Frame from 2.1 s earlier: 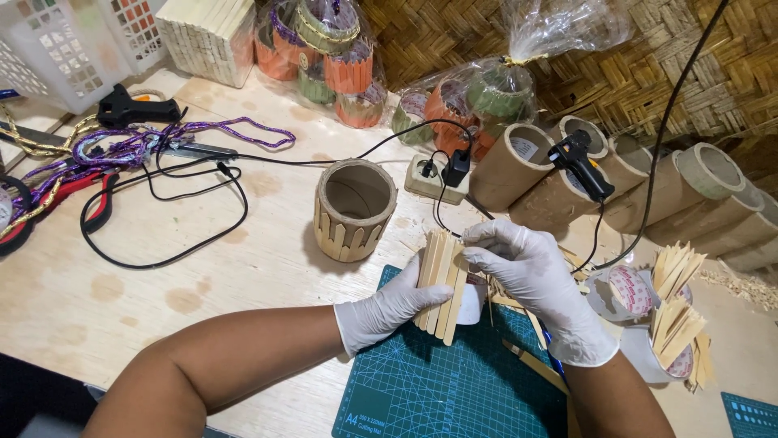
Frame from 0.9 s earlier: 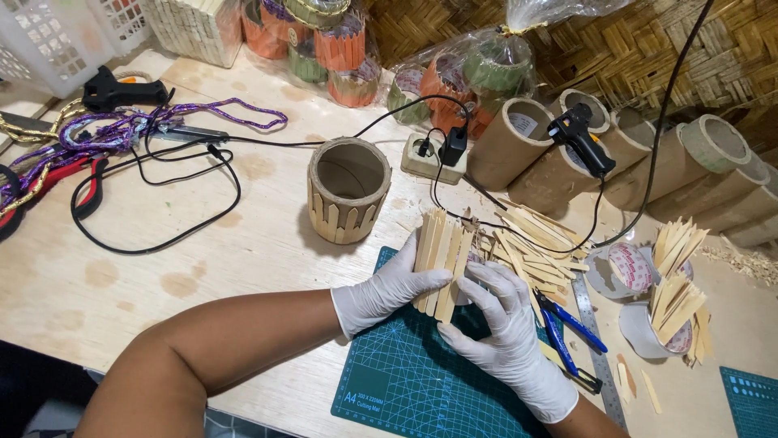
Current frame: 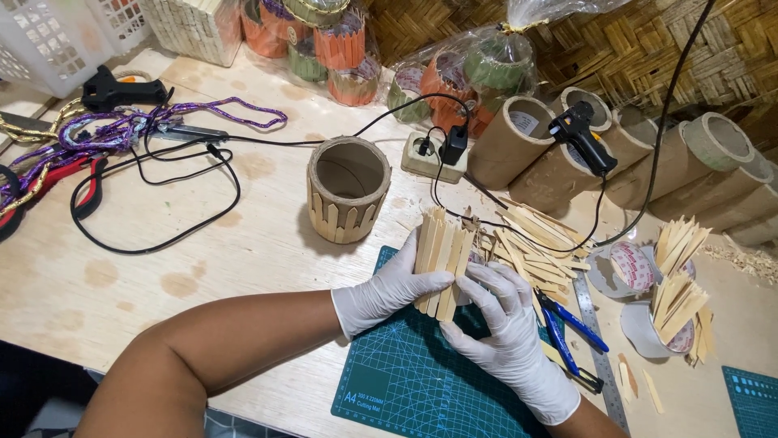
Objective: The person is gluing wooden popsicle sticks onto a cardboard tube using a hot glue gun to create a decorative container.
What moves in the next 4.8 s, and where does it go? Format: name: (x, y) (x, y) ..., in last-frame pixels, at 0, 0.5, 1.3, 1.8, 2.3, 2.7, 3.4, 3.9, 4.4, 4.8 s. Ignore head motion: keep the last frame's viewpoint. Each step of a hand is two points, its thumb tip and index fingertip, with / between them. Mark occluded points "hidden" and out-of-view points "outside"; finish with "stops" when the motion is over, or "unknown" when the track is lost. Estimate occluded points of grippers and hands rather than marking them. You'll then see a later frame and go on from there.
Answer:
cardboard ring covered with popsicle sticks: (445, 265) (444, 265) (444, 265) (445, 265) (444, 265) (445, 268) (454, 282) (464, 275) (462, 305) (470, 313)
left hand: (451, 276)/(442, 221) (450, 276)/(441, 220) (450, 275)/(439, 220) (452, 278)/(442, 221) (451, 278)/(440, 221) (453, 283)/(445, 223) (465, 320)/(454, 229) (466, 327)/(463, 232) (463, 358)/(465, 257) (467, 356)/(467, 271)
right hand: (443, 322)/(462, 279) (443, 321)/(464, 278) (443, 320)/(463, 277) (444, 324)/(466, 279) (445, 323)/(465, 277) (453, 325)/(474, 273) (475, 299)/(478, 293) (489, 308)/(506, 252) (467, 340)/(491, 280) (477, 350)/(509, 286)

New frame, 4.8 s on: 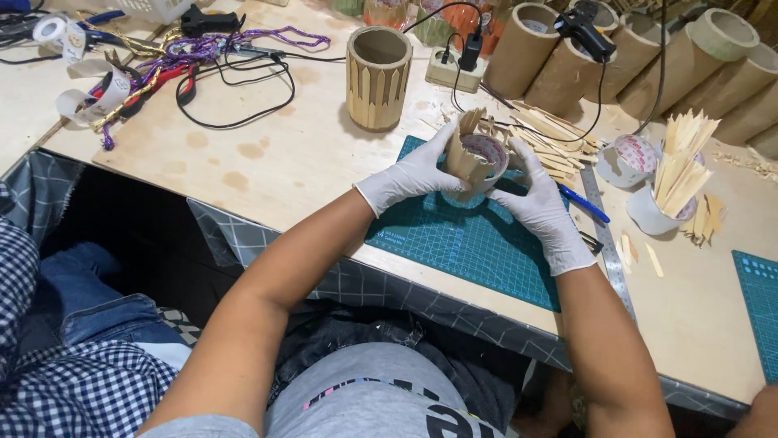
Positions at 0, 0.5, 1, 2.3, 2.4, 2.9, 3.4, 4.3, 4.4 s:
cardboard ring covered with popsicle sticks: (475, 158) (469, 168) (453, 129) stops
black hot glue gun: (586, 34) (586, 34) (580, 27) (532, 185) (529, 188) (522, 195) stops
left hand: (473, 192)/(473, 125) (477, 193)/(467, 122) (465, 135)/(459, 104) (459, 132)/(452, 113) stops
right hand: (482, 191)/(508, 135) (497, 190)/(507, 136) (583, 43)/(604, 20) (510, 198)/(503, 199) (509, 200)/(502, 202) (504, 209)/(497, 214) (501, 206)/(496, 210) (501, 213)/(499, 215) (502, 214)/(499, 215)

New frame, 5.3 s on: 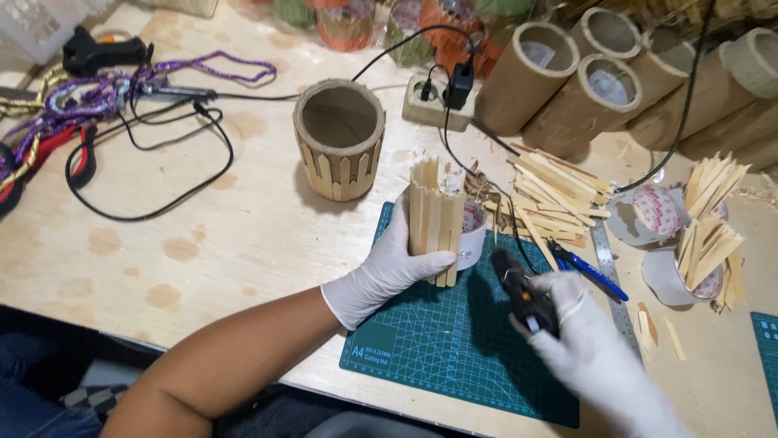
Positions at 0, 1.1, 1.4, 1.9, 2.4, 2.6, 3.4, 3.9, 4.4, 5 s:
cardboard ring covered with popsicle sticks: (442, 227) (448, 236) (449, 233) (447, 237) (448, 237) (449, 239) (457, 249) stops
black hot glue gun: (525, 296) (604, 68) stops
wooden popsicle stick: hidden hidden hidden hidden (712, 243) (727, 236) (546, 286) (496, 271) (474, 256) (473, 260)
left hand: (455, 256)/(425, 183) (461, 267)/(444, 195) (460, 266)/(445, 198) (457, 267)/(444, 198) (456, 267)/(446, 199) (458, 267)/(448, 198) (455, 270)/(459, 207) (455, 267)/(456, 211) (455, 266)/(468, 205) (453, 267)/(460, 211)
right hand: (524, 316)/(532, 288) (760, 237)/(754, 223) (731, 227)/(734, 221) (720, 224)/(722, 221) (728, 221)/(735, 224) (752, 212)/(761, 213) (642, 247)/(628, 254) (524, 222)/(519, 209) (491, 211)/(489, 196) (484, 213)/(481, 197)

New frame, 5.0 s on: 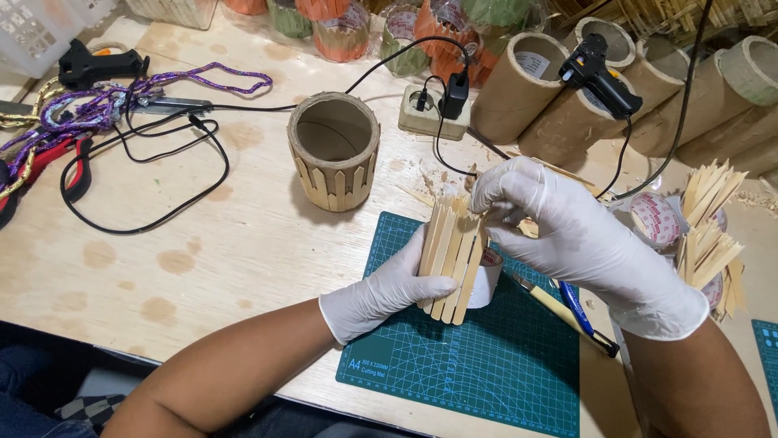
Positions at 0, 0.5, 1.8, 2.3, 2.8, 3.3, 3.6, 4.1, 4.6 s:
cardboard ring covered with popsicle sticks: (456, 262) (455, 261) (454, 257) (452, 255) (452, 254) (456, 256) (457, 261) (481, 285) (483, 289)
left hand: (451, 283)/(458, 223) (454, 282)/(451, 221) (459, 290)/(440, 210) (457, 289)/(440, 209) (457, 287)/(439, 207) (455, 301)/(433, 202) (458, 308)/(439, 196) (479, 337)/(485, 210) (472, 343)/(504, 221)
right hand: (482, 227)/(478, 212) (481, 226)/(472, 209) (455, 308)/(472, 271) (453, 308)/(472, 270) (453, 304)/(471, 267) (526, 306)/(562, 262) (543, 292)/(566, 250) (551, 290)/(571, 251) (551, 283)/(570, 246)

